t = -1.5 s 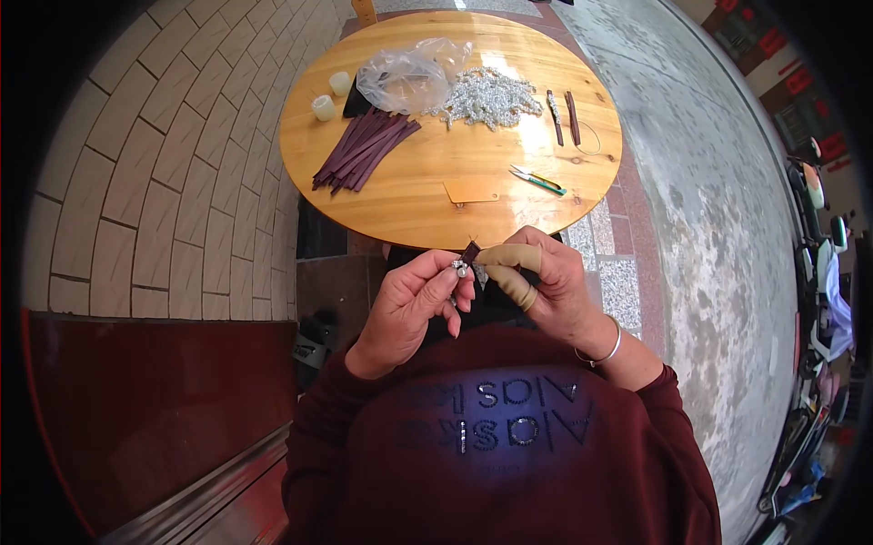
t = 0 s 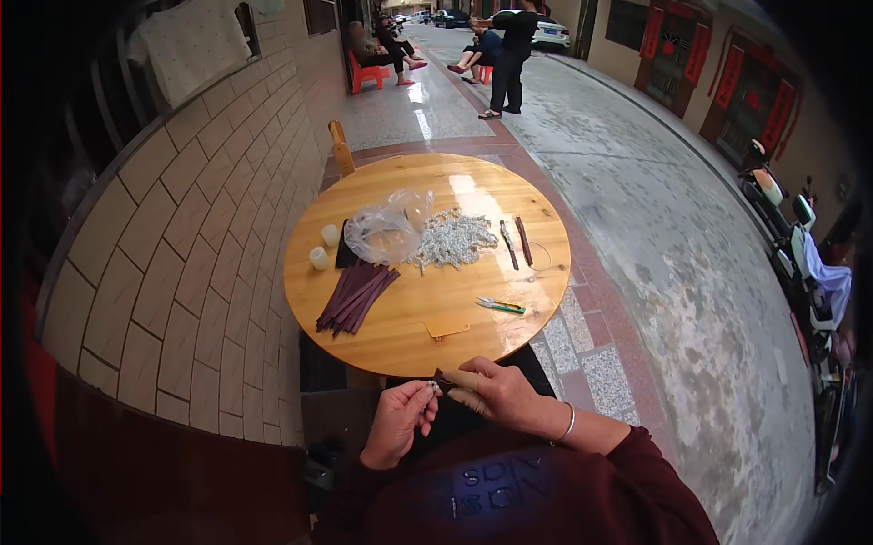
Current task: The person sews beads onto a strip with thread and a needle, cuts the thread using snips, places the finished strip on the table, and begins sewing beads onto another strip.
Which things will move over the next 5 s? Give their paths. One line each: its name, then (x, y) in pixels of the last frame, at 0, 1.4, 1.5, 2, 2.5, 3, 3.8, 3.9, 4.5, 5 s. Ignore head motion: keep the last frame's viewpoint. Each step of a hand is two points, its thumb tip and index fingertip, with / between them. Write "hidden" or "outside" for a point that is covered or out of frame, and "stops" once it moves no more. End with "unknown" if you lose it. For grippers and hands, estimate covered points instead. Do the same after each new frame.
maroon strip with pearl beads: (435, 386) (314, 420) (322, 425) (380, 397) (425, 402) (436, 408) (440, 414) (440, 414) (438, 407) (427, 403)
threaded sewing needle: hidden hidden hidden hidden (438, 419) (441, 404) (447, 413) (447, 413) (447, 403) (443, 410)
left hand: (430, 387)/(441, 394) (316, 421)/(314, 418) (319, 424)/(318, 421) (377, 401)/(387, 400) (421, 406)/(425, 397) (430, 412)/(434, 406) (434, 416)/(440, 410) (434, 417)/(441, 410) (432, 411)/(438, 403) (421, 407)/(428, 400)
right hand: (457, 396)/(452, 381) (818, 226)/(812, 220) (819, 234)/(816, 233) (653, 268)/(644, 248) (450, 421)/(443, 414) (456, 408)/(451, 400) (458, 412)/(453, 408) (458, 412)/(453, 409) (460, 401)/(457, 399) (454, 415)/(453, 405)

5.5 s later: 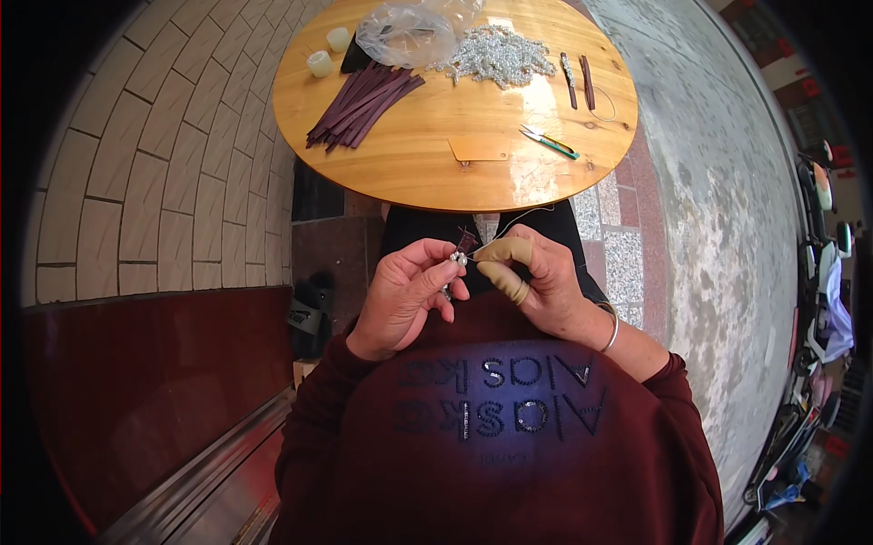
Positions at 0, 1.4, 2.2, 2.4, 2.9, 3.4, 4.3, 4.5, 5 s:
maroon strip with pearl beads: (458, 258) (465, 255) (465, 249) (460, 248) (465, 249) (458, 248) (438, 250) (438, 242) (437, 237)
threaded sewing needle: (471, 258) (477, 256) hidden hidden hidden (472, 249) (456, 239) (453, 237) (448, 242)
left hand: (449, 263)/(460, 253) (459, 264)/(462, 250) (458, 259)/(460, 251) (455, 258)/(457, 250) (457, 260)/(468, 242) (451, 256)/(462, 240) (441, 253)/(447, 234) (435, 250)/(445, 232) (432, 243)/(444, 227)
right hand: (487, 269)/(490, 258) (486, 264)/(489, 260) (481, 265)/(473, 261) (480, 265)/(474, 264) (482, 257)/(477, 260) (494, 257)/(497, 235) (460, 250)/(450, 241) (479, 240)/(471, 233) (467, 261)/(466, 251)

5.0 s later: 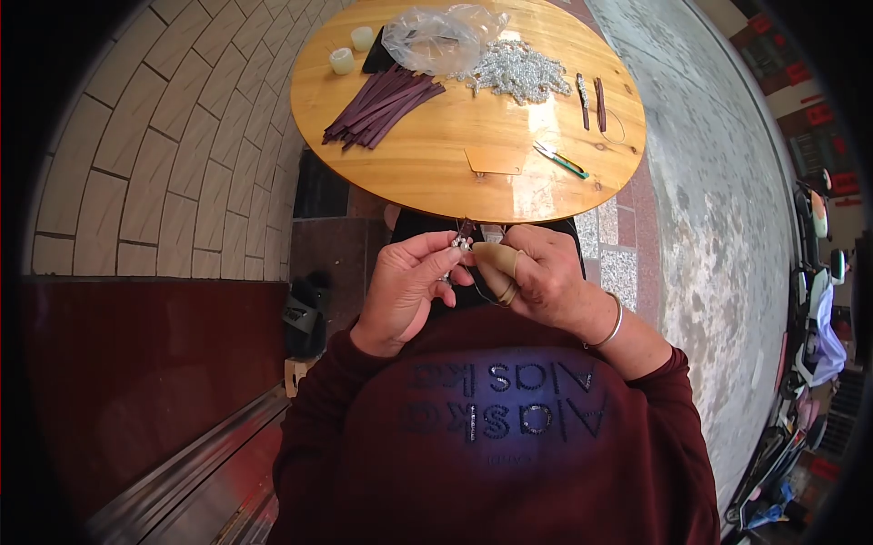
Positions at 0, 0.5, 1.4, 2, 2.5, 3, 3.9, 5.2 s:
maroon strip with pearl beads: (460, 244) (458, 254) (451, 255) (432, 257) hidden hidden (350, 270) (474, 233)
left hand: (455, 249)/(466, 235) (458, 238)/(468, 236) (475, 250)/(478, 242) (442, 260)/(443, 256) unknown
right hand: (488, 270)/(489, 260) (484, 272)/(496, 247) (498, 246)/(494, 228) unknown

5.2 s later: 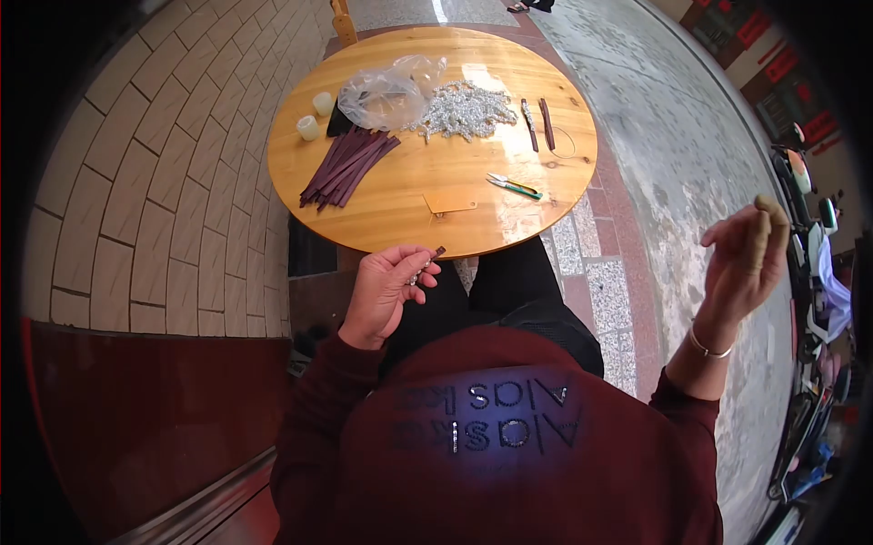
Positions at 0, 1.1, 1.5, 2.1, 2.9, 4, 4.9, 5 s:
maroon strip with pearl beads: (423, 267) (486, 270) (459, 291) (464, 273) (432, 280) (314, 325) (387, 252) (396, 254)
threaded sewing needle: hidden hidden hidden hidden (546, 156) hidden (473, 96) (438, 95)
left hand: (423, 255)/(431, 254) (477, 266)/(482, 264) (481, 290)/(484, 288) (459, 259)/(468, 258) (456, 276)/(455, 270) (314, 323)/(314, 322) (386, 253)/(391, 257) (393, 253)/(397, 257)
right hand: (765, 225)/(755, 198) (500, 277)/(500, 263) (504, 290)/(501, 281) (478, 282)/(481, 258) (565, 156)/(543, 157) (798, 145)/(796, 143) (475, 91)/(474, 92) (439, 94)/(441, 91)

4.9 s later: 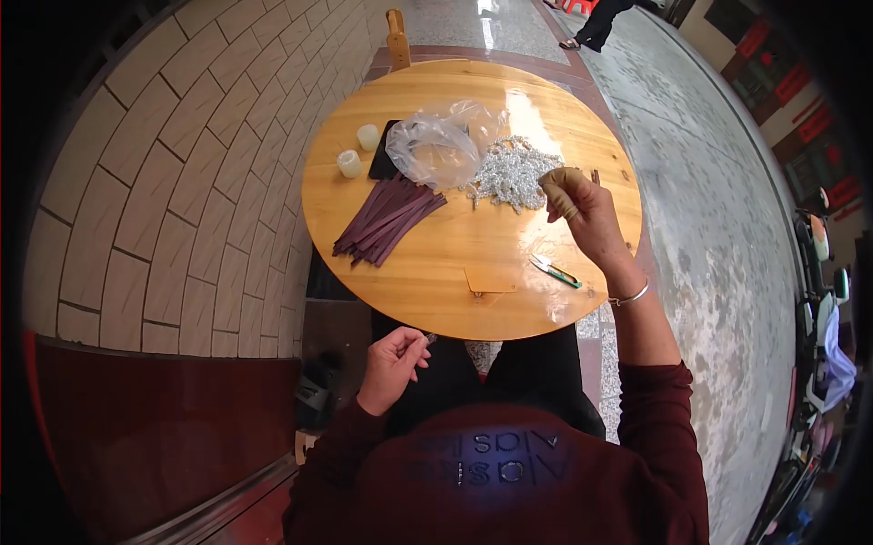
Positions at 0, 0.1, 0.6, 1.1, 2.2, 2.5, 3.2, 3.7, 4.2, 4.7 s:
maroon strip with pearl beads: (424, 339) (432, 340) hidden hidden hidden (425, 339) (422, 343) (360, 324) (462, 310) (476, 310)
threaded sewing needle: (540, 187) (504, 180) hidden hidden hidden hidden (462, 196) stops
small white wax cylinder: (368, 136) (368, 136) (368, 136) (367, 140) (450, 197) stops
green and yellow thread snips: (557, 272) (557, 272) (557, 272) (557, 272) (557, 272) (557, 272) (557, 272) (555, 265) (558, 287) (496, 317)
left hand: (423, 342)/(427, 344) (430, 339)/(432, 342) (431, 345)/(433, 343) (419, 338)/(422, 336) (424, 336)/(427, 337) (425, 336)/(428, 337) (417, 339)/(421, 340) (350, 312)/(357, 311) (458, 312)/(461, 302) (475, 315)/(476, 298)
right hand: (547, 189)/(545, 188) (508, 186)/(511, 182) (361, 137)/(362, 134) (364, 145)/(365, 146) (455, 195)/(455, 194) (470, 184)/(473, 184) (494, 191)/(496, 181) (571, 278)/(571, 268) (560, 295)/(539, 284) (491, 323)/(495, 322)

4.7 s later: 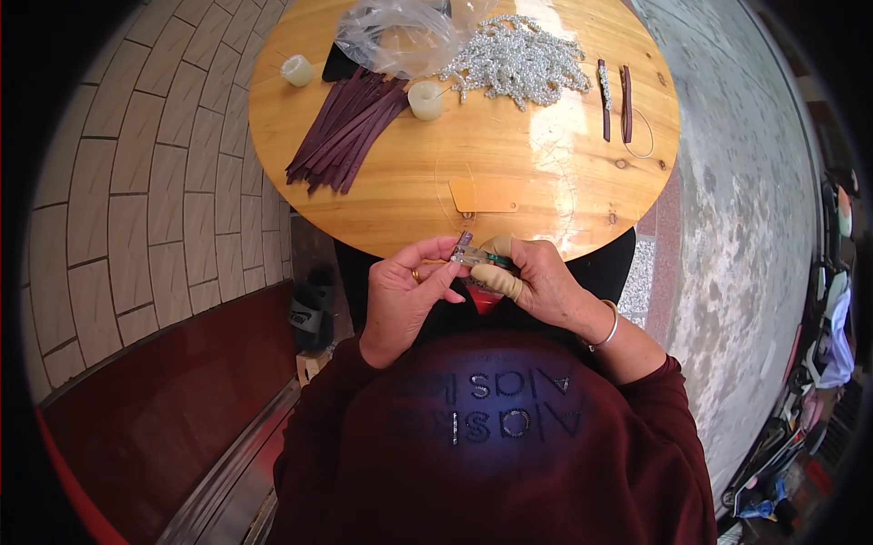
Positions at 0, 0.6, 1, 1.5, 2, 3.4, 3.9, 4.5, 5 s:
maroon strip with pearl beads: (457, 256) (456, 258) (452, 272) (474, 269) (473, 270) (473, 245) (635, 108) (618, 108) (618, 108)
green and yellow thread snips: (487, 258) (511, 248) (599, 187) stops
left hand: (455, 264)/(458, 238) (455, 264)/(460, 239) (449, 247)/(457, 243) (470, 246)/(479, 235) (474, 251)/(475, 235) (430, 209)/(447, 209) (424, 210)/(432, 206) (430, 215)/(436, 210) (427, 217)/(433, 212)
right hand: (479, 272)/(486, 266) (501, 260)/(501, 261) (590, 187)/(606, 167) (493, 287)/(481, 257) (483, 286)/(467, 283) (508, 274)/(494, 279) (634, 119)/(633, 118) (664, 143)/(673, 137) (660, 137)/(661, 133)

